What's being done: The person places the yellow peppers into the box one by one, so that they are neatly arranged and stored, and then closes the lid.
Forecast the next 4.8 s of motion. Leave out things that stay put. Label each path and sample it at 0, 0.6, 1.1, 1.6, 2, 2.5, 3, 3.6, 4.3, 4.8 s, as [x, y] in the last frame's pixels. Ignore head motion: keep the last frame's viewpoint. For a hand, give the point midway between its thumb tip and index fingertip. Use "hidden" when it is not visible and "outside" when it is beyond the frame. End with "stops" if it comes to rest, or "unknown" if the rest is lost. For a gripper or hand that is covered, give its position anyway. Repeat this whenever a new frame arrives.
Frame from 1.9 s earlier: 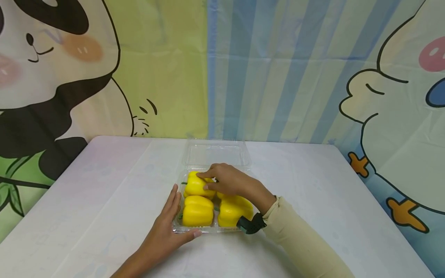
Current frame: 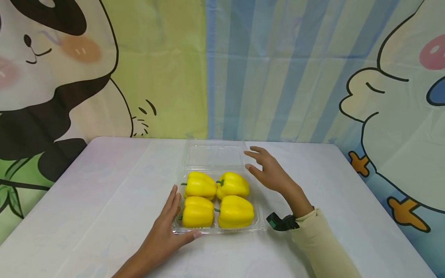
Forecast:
clear plastic clamshell box: [216, 188] [216, 188] [216, 188] [216, 186] [217, 183] [217, 178] [216, 180] [217, 185] [216, 193] [216, 195]
right hand: [244, 160] [249, 157] [246, 162] [246, 160] [247, 159] [249, 157] [259, 151] [261, 155] [261, 167] [258, 180]

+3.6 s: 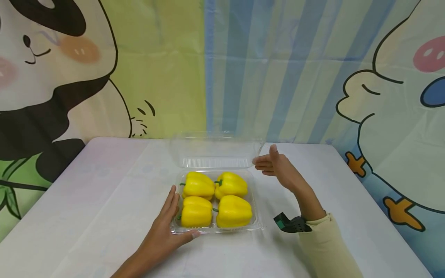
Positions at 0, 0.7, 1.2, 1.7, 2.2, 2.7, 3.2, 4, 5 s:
clear plastic clamshell box: [216, 185] [215, 193] [215, 195] stops
left hand: [185, 211] [186, 210] [185, 209] [177, 205] [170, 197] [170, 198] [171, 214] [172, 224] [170, 225]
right hand: [259, 155] [259, 167] [257, 180] [256, 192] [256, 196] [254, 199] [255, 201] stops

